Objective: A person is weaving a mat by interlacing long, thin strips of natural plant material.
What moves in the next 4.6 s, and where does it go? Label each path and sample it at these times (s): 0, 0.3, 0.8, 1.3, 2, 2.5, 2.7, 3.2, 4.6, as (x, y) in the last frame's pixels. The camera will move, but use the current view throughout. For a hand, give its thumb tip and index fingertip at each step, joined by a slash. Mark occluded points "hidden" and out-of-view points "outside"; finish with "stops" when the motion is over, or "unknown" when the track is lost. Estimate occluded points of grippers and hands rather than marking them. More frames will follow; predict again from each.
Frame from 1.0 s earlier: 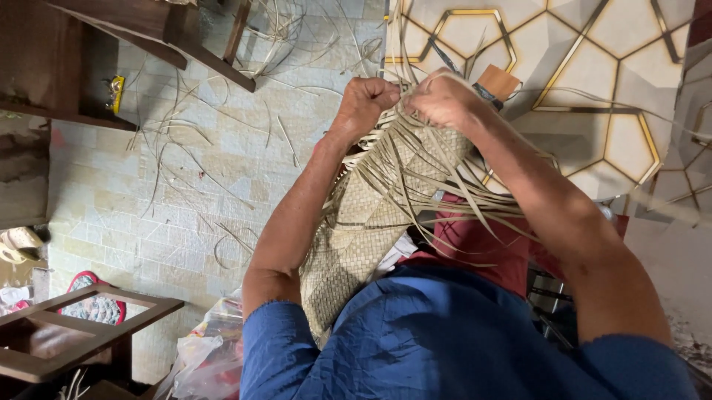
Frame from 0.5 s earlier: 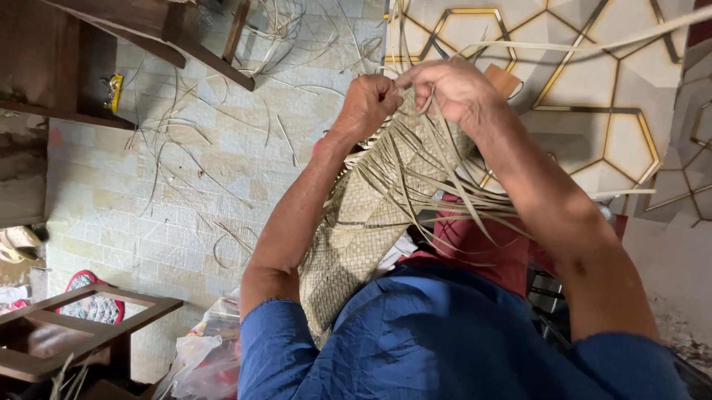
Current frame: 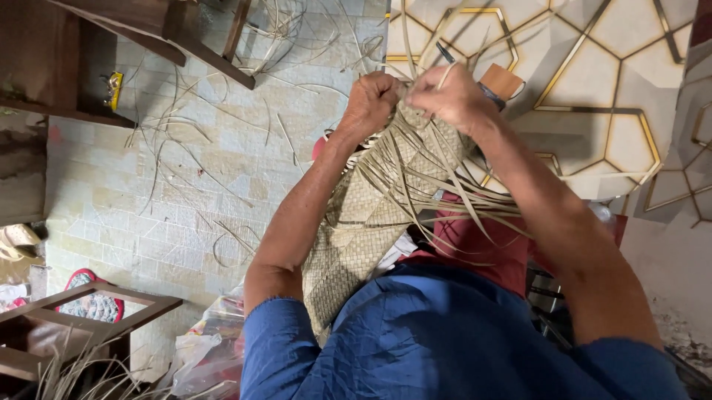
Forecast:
left hand: (394, 90)/(387, 106) (396, 94)/(390, 104) (407, 88)/(386, 101) (405, 92)/(389, 104) (405, 95)/(394, 107) (410, 94)/(388, 104) (411, 94)/(388, 104) (398, 54)/(410, 68) (417, 79)/(419, 66)
right hand: (405, 102)/(408, 105) (404, 89)/(401, 83) (424, 76)/(431, 78) (427, 93)/(421, 97) (417, 84)/(435, 87) (452, 11)/outside (440, 89)/(441, 107) (414, 102)/(414, 73) (412, 85)/(412, 78)

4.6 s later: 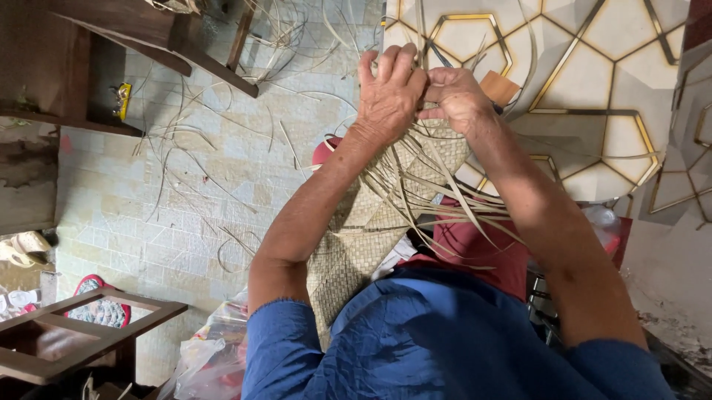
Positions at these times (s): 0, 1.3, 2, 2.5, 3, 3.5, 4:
left hand: (416, 84)/(417, 72) (404, 100)/(404, 95) (407, 89)/(396, 105) (410, 102)/(384, 101) (413, 93)/(384, 100) (416, 97)/(387, 97) (398, 99)/(393, 106)
right hand: (411, 90)/(411, 83) (420, 89)/(416, 83) (409, 95)/(412, 88) (411, 90)/(417, 90) (418, 74)/(421, 79) (423, 84)/(413, 78) (414, 100)/(414, 95)

